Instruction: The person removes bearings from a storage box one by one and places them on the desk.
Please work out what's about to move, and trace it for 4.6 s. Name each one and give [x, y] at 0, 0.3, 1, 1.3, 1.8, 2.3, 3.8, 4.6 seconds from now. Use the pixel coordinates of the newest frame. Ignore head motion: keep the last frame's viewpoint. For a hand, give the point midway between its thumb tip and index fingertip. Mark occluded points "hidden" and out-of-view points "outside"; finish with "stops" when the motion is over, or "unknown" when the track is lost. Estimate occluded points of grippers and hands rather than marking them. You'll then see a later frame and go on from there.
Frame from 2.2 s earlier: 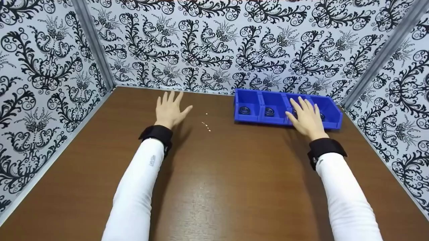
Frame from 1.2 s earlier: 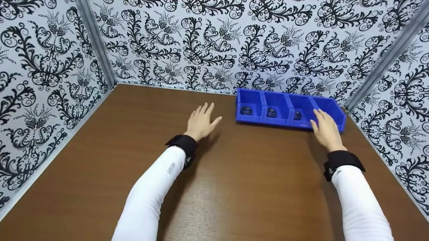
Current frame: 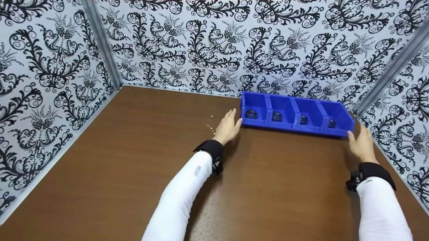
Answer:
right hand: [359, 128] [360, 129] [358, 126] [354, 124] [352, 122] [353, 124] [354, 128] [351, 133]

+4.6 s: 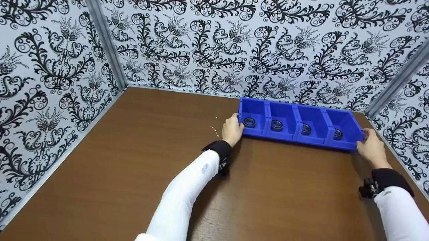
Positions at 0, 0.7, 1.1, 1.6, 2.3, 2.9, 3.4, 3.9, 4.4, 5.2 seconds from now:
blue four-compartment storage box: [298, 123] [292, 127] [286, 130] [279, 132] [268, 136] [256, 138] [248, 140] [241, 142] [236, 142] [234, 143]
black and silver ring bearing: [337, 135] [331, 139] [327, 141] [321, 144] [311, 147] [300, 149] [293, 150] [287, 152] [283, 153] [280, 153]
left hand: [242, 120] [234, 124] [228, 127] [220, 129] [207, 132] [195, 136] [186, 138] [179, 140] [174, 141] [171, 143]
right hand: [363, 137] [358, 142] [354, 145] [348, 148] [337, 152] [325, 154] [317, 157] [312, 158] [307, 160] [304, 161]

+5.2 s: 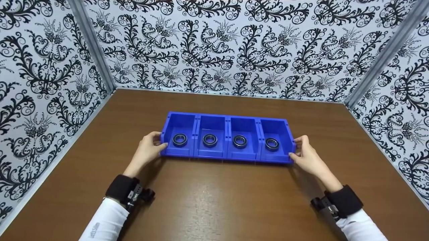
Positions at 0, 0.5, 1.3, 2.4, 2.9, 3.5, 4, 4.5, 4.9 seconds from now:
right hand: [294, 150] [294, 150] [296, 147] [278, 142] [273, 142] [270, 142] [269, 143] [268, 147] [268, 147]

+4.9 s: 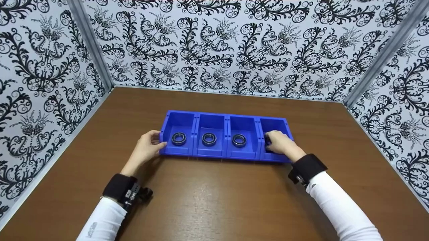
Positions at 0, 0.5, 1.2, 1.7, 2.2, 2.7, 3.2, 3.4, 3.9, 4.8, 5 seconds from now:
black and silver ring bearing: [270, 141] [270, 141] [270, 141] [270, 140] [271, 139] [272, 138] [273, 137] [273, 136] [275, 134] stops
right hand: [267, 146] [266, 145] [267, 147] [268, 143] [269, 140] [269, 140] [270, 140] [270, 139] [272, 135] stops

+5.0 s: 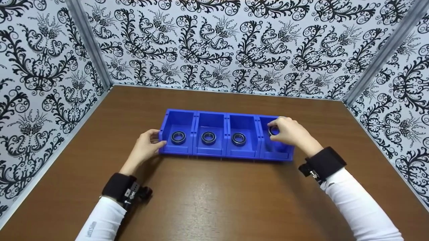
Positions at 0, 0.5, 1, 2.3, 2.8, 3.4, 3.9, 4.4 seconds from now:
black and silver ring bearing: [275, 131] [276, 130] [278, 131] [281, 137] [283, 141] [284, 146] [285, 151] [284, 155]
right hand: [271, 133] [272, 132] [274, 133] [277, 139] [279, 142] [280, 149] [280, 153] [279, 158]

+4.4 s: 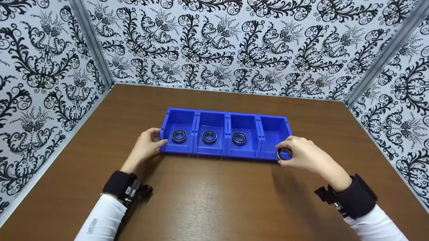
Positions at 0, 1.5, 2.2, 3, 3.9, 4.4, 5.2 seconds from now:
black and silver ring bearing: [285, 155] [284, 172] [285, 180] [283, 188] [280, 194] stops
right hand: [279, 158] [278, 175] [279, 185] [278, 193] [275, 197] stops

